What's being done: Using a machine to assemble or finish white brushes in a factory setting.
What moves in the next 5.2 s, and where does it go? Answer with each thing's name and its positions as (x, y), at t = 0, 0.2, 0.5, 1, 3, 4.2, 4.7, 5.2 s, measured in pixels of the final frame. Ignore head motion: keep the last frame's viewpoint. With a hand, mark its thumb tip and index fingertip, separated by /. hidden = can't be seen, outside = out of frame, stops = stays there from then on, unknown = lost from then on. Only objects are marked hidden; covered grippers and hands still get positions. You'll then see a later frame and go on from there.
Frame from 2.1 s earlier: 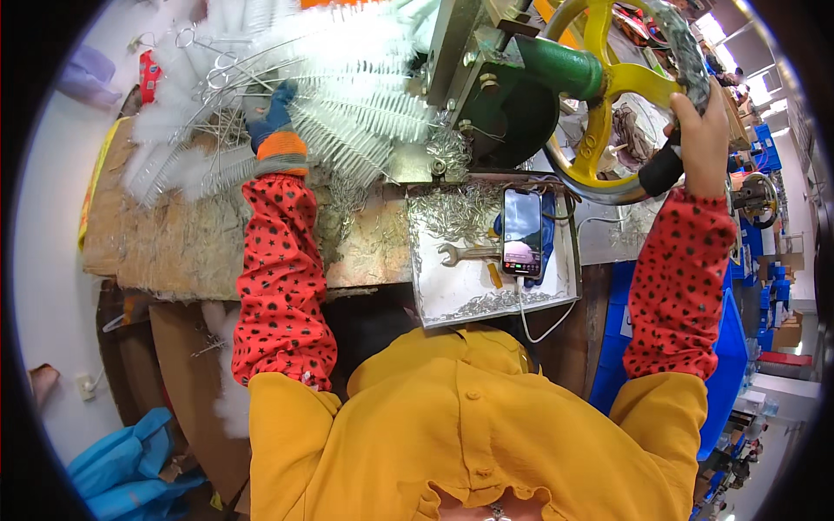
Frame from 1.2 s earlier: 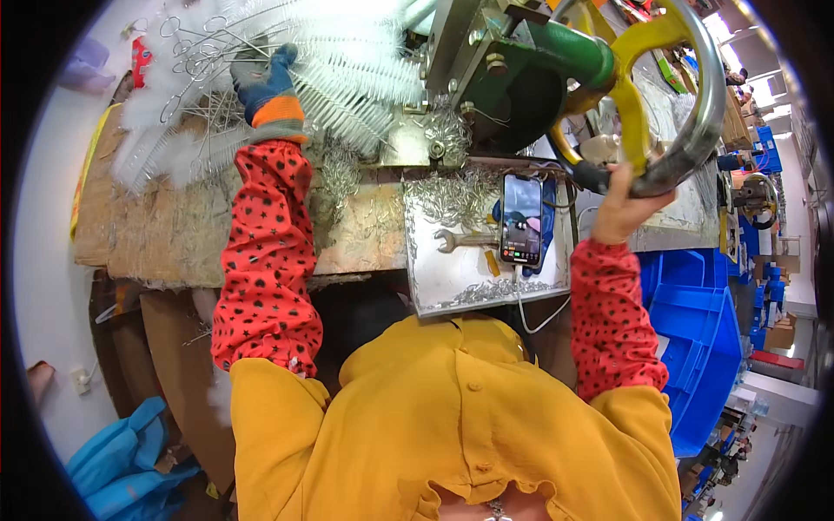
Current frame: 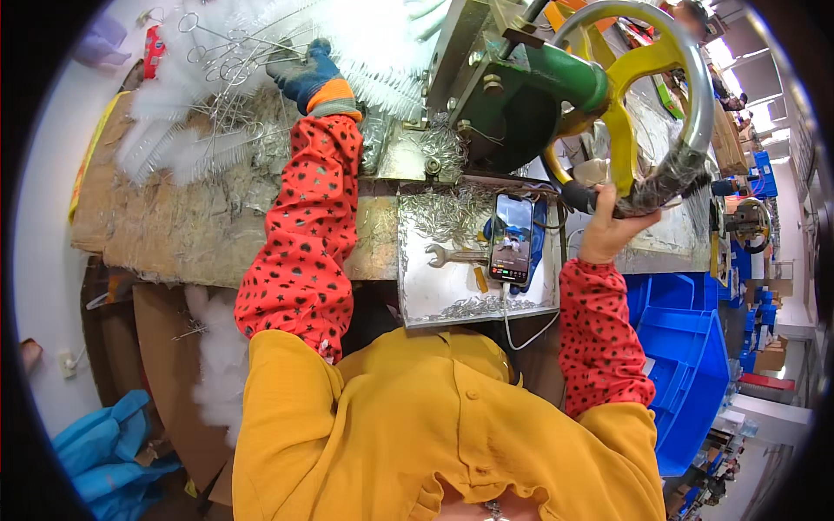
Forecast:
yellow spoked handwheel: (628, 107) (628, 106) (626, 105) (627, 105) (612, 89) stops
bunch of white wire-handled brushes: (352, 46) (348, 45) (350, 44) (347, 35) (158, 272) (173, 279) (177, 292) (194, 358)
left hand: (319, 34)/(272, 59) (319, 38)/(274, 63) (318, 41)/(278, 58) (326, 43)/(281, 52) (129, 274)/(91, 264) (135, 283)/(133, 246) (177, 272)/(152, 235) (234, 291)/(211, 273)
right hand: (625, 183)/(661, 188) (642, 175)/(671, 167) (683, 96)/(686, 92) (633, 181)/(668, 187) (235, 214)/(190, 184) (119, 305)/(82, 292) (200, 219)/(190, 218) (197, 349)/(161, 329)

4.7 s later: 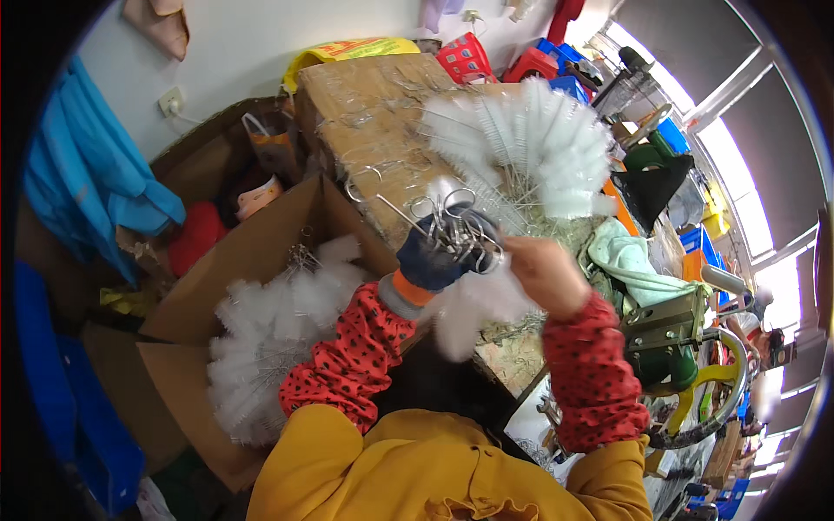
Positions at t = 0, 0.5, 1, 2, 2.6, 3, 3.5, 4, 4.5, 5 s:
bunch of white wire-handled brushes: (469, 274) (478, 328) (282, 201) (324, 244) stops
bunch of white wire-handled brushes: hidden hidden hidden hidden hidden hidden hidden (496, 139) (512, 142) (520, 157)
small handful of white brushes: hidden hidden hidden (501, 282) (596, 237) (618, 218) (581, 200) (575, 180) hidden hidden
small handful of white brushes: hidden hidden hidden hidden hidden (489, 167) (314, 210) (302, 272) (295, 269) (295, 269)
left hand: (488, 267)/(498, 227) (562, 339)/(564, 319) (362, 227)/(362, 211) (533, 230)/(522, 187) (548, 271)/(552, 255) (553, 212)/(549, 207) (357, 223)/(362, 230) (327, 306)/(330, 302) (451, 249)/(454, 235) (475, 241)/(486, 218)
right hand: (516, 259)/(502, 245) (515, 339)/(497, 297) (525, 358)/(511, 331) (533, 333)/(536, 322) (552, 263)/(548, 262) (585, 229)/(569, 226) (566, 231)/(564, 234) (548, 208)/(561, 201) (508, 190)/(546, 170) (540, 211)/(557, 189)

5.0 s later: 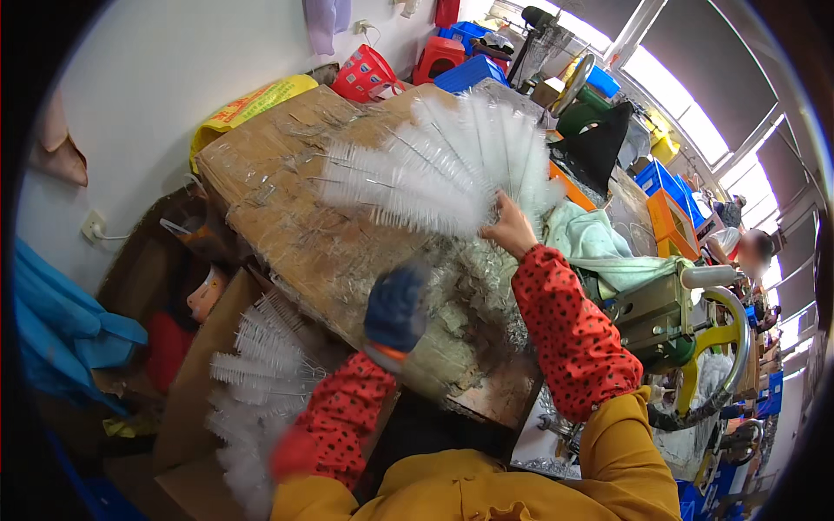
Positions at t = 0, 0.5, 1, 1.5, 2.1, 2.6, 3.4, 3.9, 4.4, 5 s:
bunch of white wire-handled brushes: (443, 176) (454, 204) (471, 152) (483, 179) (507, 243) (490, 302) (454, 367) (414, 318) (482, 361) (471, 340)
left hand: (418, 296)/(421, 272) (406, 261)/(404, 237) (406, 266)/(399, 227) (455, 252)/(454, 220) (388, 275)/(386, 253) (469, 384)/(504, 371) (485, 307)/(502, 295) (463, 237)/(462, 229) (457, 295)/(465, 287) (447, 292)/(457, 280)
right hand: (481, 230)/(493, 198) (480, 263)/(493, 227) (483, 213)/(482, 197) (489, 232)/(485, 233) (470, 309)/(463, 294) (451, 405)/(448, 409) (522, 314)/(546, 308) (557, 281)/(606, 229) (595, 345)/(580, 332) (608, 394)/(632, 363)

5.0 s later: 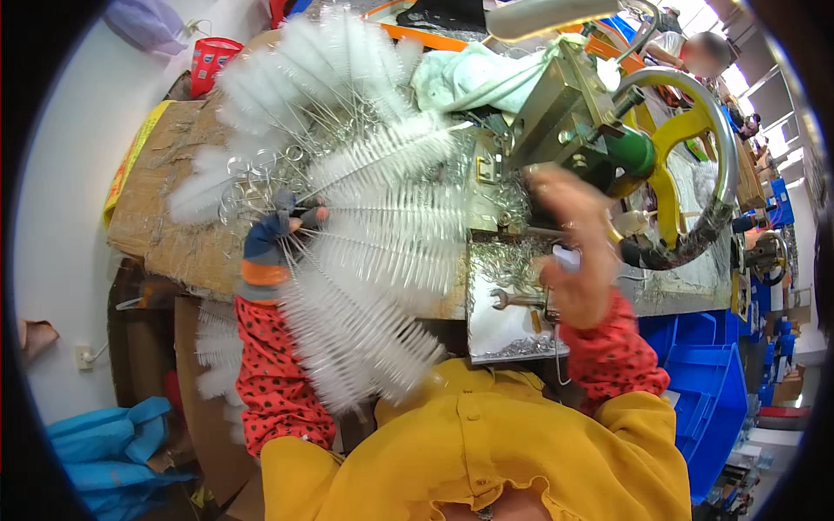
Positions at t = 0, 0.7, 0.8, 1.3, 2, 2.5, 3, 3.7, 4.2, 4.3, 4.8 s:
bunch of white wire-handled brushes: (365, 247) (398, 228) (401, 227) (402, 224) (399, 218) (402, 203) (403, 197) (413, 185) (409, 192) (407, 201) (397, 184)
left hand: (295, 219)/(302, 200) (348, 164)/(358, 164) (353, 168)/(364, 167) (356, 157)/(362, 157) (353, 151)/(358, 149) (339, 138)/(351, 132) (348, 129)/(360, 128) (360, 117)/(356, 105) (368, 126)/(373, 124) (376, 135)/(384, 137) (329, 138)/(337, 129)
right hand: (538, 250)/(551, 198) (713, 152)/(712, 148) (702, 113)/(703, 127) (697, 218)/(717, 216) (714, 121)/(711, 123) (707, 201)/(715, 189) (716, 119)/(713, 121) (720, 148)/(720, 148) (669, 228)/(703, 231) (675, 221)/(700, 217) (673, 232)/(697, 234)

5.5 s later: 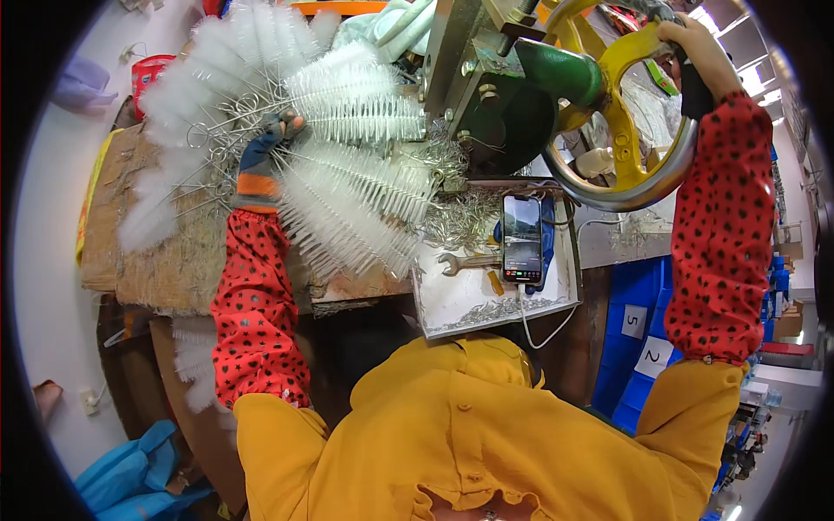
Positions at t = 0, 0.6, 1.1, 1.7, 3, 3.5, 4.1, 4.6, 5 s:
bunch of white wire-handled brushes: (345, 150) (342, 158) (335, 146) (331, 135) (328, 132) (330, 116) (300, 148) (336, 144) (323, 132)
left hand: (274, 127)/(281, 117) (275, 125)/(293, 109) (257, 129)/(267, 132) (253, 127)/(265, 124) (268, 107)/(266, 117) (276, 89)/(262, 105) (239, 101)/(251, 96) (273, 134)/(279, 137) (254, 123)/(261, 131)
right hand: (663, 30)/(661, 34) (629, 167)/(659, 163) (679, 75)/(681, 74) (675, 119)/(683, 113) (675, 93)/(680, 95) (681, 65)/(686, 68) (669, 124)/(683, 120) (627, 167)/(656, 166) (667, 137)/(675, 128)

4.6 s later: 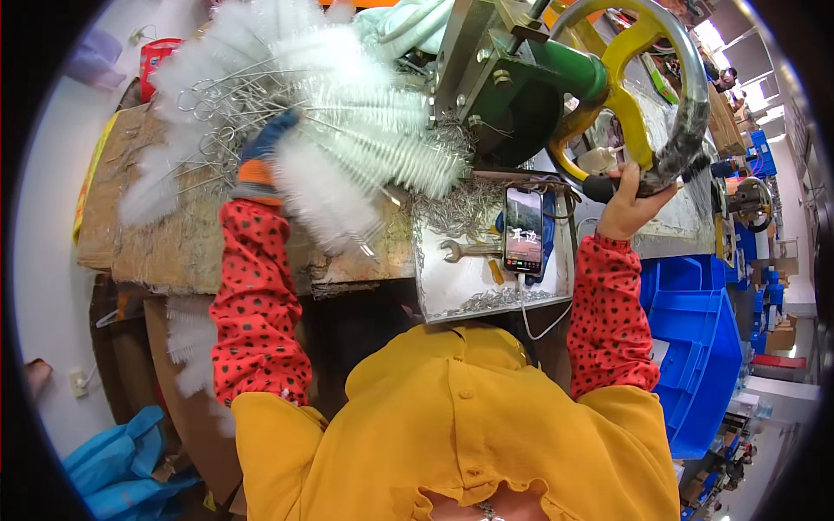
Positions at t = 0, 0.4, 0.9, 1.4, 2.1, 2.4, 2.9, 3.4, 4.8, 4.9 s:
bunch of white wire-handled brushes: (345, 130) (334, 117) (330, 114) (351, 140) (360, 120) (359, 121) (367, 119) (365, 120) (360, 107) (352, 105)
left hand: (284, 117)/(289, 120) (267, 103)/(272, 112) (268, 106)/(266, 116) (297, 108)/(317, 106) (310, 109)/(313, 113) (311, 109)/(302, 112) (335, 102)/(325, 101) (325, 96)/(308, 115) (324, 95)/(309, 99) (318, 88)/(272, 100)
right hand: (628, 165)/(655, 166) (667, 138)/(675, 130) (677, 49)/(676, 62) (662, 138)/(676, 136) (660, 26)/(659, 32) (655, 24)/(656, 34) (658, 26)/(657, 31) (633, 165)/(659, 162) (665, 125)/(678, 120) (675, 111)/(680, 109)

